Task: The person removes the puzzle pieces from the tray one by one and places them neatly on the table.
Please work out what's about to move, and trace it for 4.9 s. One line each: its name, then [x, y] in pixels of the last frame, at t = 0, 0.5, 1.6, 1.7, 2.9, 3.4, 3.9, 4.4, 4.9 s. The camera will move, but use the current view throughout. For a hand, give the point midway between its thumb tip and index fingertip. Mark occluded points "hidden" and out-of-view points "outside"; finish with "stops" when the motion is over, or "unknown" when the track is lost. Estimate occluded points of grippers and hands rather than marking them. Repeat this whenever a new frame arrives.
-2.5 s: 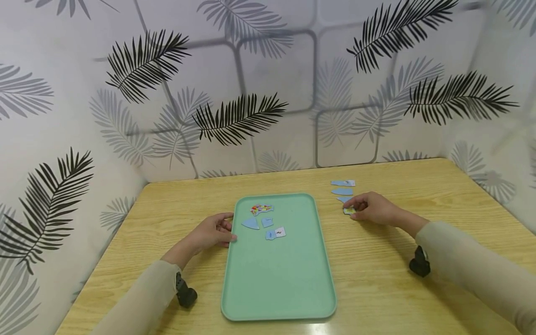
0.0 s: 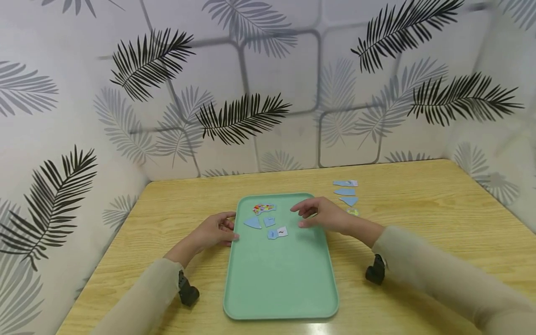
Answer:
blue and white puzzle piece: [277, 233] [277, 233] [278, 234] [277, 234] [289, 227] [309, 219] [330, 216] [348, 215] [355, 218]
right hand: [295, 214] [281, 223] [278, 228] [278, 229] [288, 223] [307, 215] [327, 213] [343, 213] [349, 215]

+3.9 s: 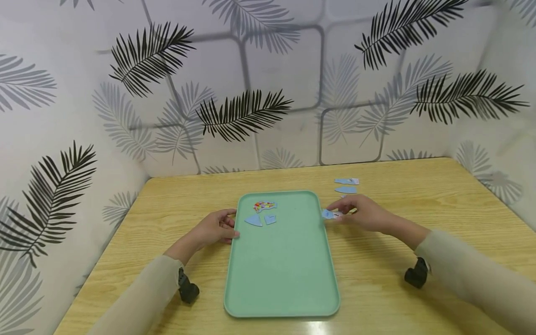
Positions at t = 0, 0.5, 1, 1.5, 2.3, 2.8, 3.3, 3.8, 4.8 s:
blue and white puzzle piece: [332, 214] [350, 214] [356, 217] stops
right hand: [328, 212] [345, 211] [350, 214] [350, 215] [350, 215] [350, 214] [336, 203] [304, 205] [271, 215]

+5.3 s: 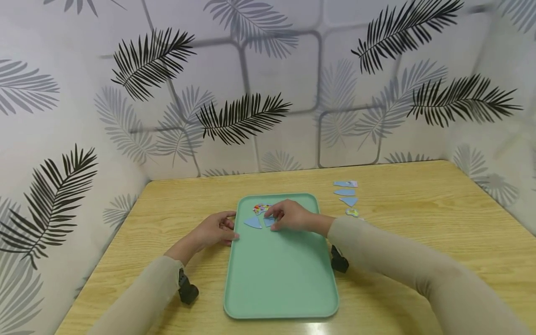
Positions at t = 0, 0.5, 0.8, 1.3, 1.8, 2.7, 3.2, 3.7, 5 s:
squarish blue puzzle piece: [270, 222] [270, 223] [268, 224] [272, 223] [292, 224] [336, 233] [353, 236] stops
right hand: [270, 219] [269, 220] [269, 220] [273, 220] [290, 220] [331, 228] [346, 230] stops

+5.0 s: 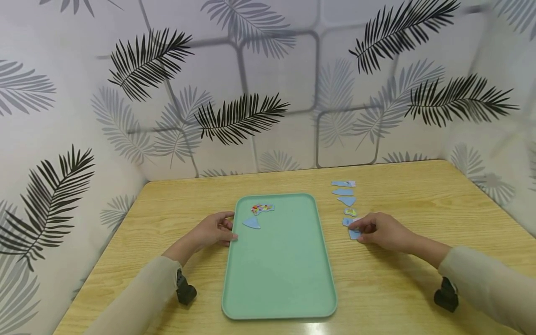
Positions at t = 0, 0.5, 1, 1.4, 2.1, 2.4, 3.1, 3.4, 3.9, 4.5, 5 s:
multicolored cartoon puzzle piece: [262, 208] [262, 208] [262, 208] [262, 208] [262, 208] [262, 208] [262, 209] [262, 208] [262, 209] [265, 200] [280, 204]
right hand: [347, 228] [335, 214] [311, 204] [291, 203] [269, 200] [268, 200] [264, 205] [264, 205] [264, 205] [267, 199] [282, 202]

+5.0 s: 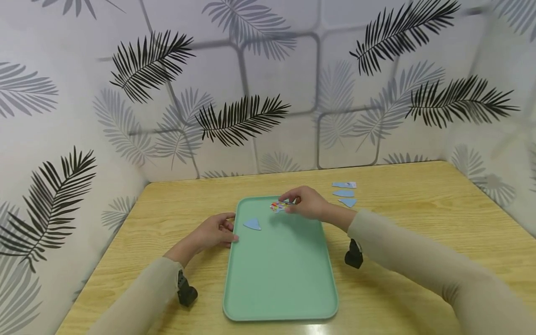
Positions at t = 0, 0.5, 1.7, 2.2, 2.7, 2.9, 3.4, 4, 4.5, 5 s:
multicolored cartoon puzzle piece: [281, 205] [307, 211] [355, 243] [358, 249] stops
right hand: [282, 203] [307, 208] [351, 234] [353, 240] [354, 242] [353, 242] [353, 240] [329, 221] [294, 213] [268, 212]

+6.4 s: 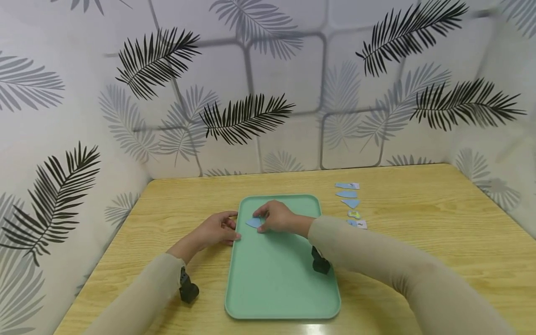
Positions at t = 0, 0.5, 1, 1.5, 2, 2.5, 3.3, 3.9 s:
triangular blue puzzle piece: [255, 222] [255, 223] [256, 221] [258, 221] [274, 222] [299, 225] [344, 243] [366, 259]
right hand: [258, 219] [258, 219] [259, 218] [261, 216] [276, 218] [299, 221] [340, 236] [359, 250]

